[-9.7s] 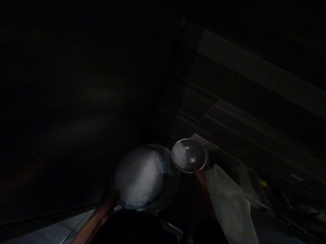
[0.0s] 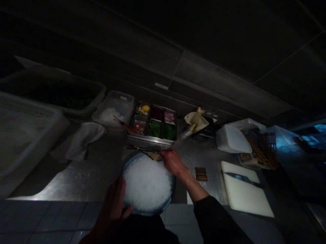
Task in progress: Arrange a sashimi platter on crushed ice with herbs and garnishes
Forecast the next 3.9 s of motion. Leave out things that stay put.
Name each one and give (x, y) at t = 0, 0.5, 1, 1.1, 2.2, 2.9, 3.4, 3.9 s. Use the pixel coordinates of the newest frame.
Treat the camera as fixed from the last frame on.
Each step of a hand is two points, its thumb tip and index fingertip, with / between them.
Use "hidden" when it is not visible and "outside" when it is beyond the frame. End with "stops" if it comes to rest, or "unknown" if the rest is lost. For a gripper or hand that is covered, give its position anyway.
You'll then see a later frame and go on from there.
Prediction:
large blue-rimmed platter of crushed ice: (148, 183) (147, 183) (153, 186) (153, 186) (153, 186) (153, 186) (154, 184) (149, 180)
triangular bamboo ornament: (149, 155) (149, 157) (152, 158) (152, 158) (152, 159) (155, 159) (146, 156) (146, 156)
small brown wooden ornament: (201, 174) (201, 174) (201, 166) (191, 158) (167, 162) (161, 158) stops
left hand: (130, 202)/(125, 184) (127, 204)/(124, 187) (147, 163)/(154, 152) (148, 158)/(153, 151) (151, 178)/(154, 178) (151, 162)/(157, 153) (137, 169)/(139, 161) (132, 203)/(126, 188)
right hand: (162, 156)/(160, 158) (182, 161)/(182, 157) (203, 167)/(205, 166) (196, 160)/(198, 157) (170, 182)/(162, 178) (160, 169)/(160, 154) (176, 170)/(177, 161) (166, 189)/(166, 175)

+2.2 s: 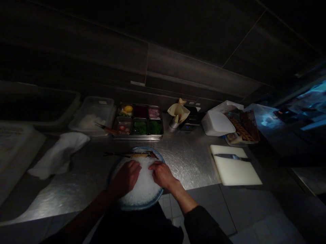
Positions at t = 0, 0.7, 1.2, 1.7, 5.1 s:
large blue-rimmed platter of crushed ice: (137, 179) (137, 179) (139, 178) (137, 176) (127, 170)
small brown wooden ornament: (152, 156) (149, 154) (146, 152) stops
left hand: (137, 174)/(141, 173) (136, 159)/(141, 149) (120, 167)/(122, 160) (123, 202)/(113, 189) outside
right hand: (157, 174)/(149, 172) (146, 163)/(145, 150) (163, 161)/(164, 154) (154, 181)/(153, 168) (9, 92)/(26, 95)

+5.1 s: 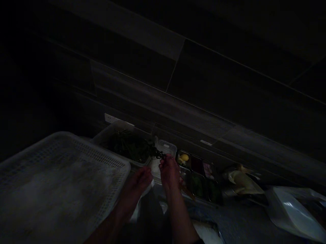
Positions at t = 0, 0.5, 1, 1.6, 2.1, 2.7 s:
small green leafy sprig: (157, 152) (197, 207) (217, 232) (213, 223) (212, 214) (212, 219)
left hand: (150, 174)/(148, 168) (207, 216)/(201, 204) (214, 234)/(212, 228) (209, 228)/(208, 225) (210, 228)/(209, 225) (210, 231)/(209, 227)
right hand: (167, 157)/(167, 156) (203, 211)/(205, 214) outside outside outside outside

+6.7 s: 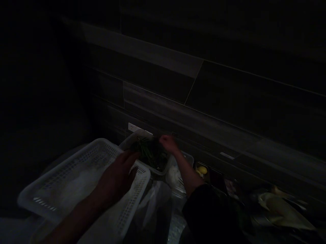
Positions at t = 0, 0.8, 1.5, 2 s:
bushy green leafy sprig: (156, 144) (147, 151) outside outside
left hand: (137, 164)/(142, 150) (130, 149)/(131, 153) outside/(214, 232) outside/(247, 229)
right hand: (160, 140)/(159, 142) (153, 151)/(152, 154) outside outside

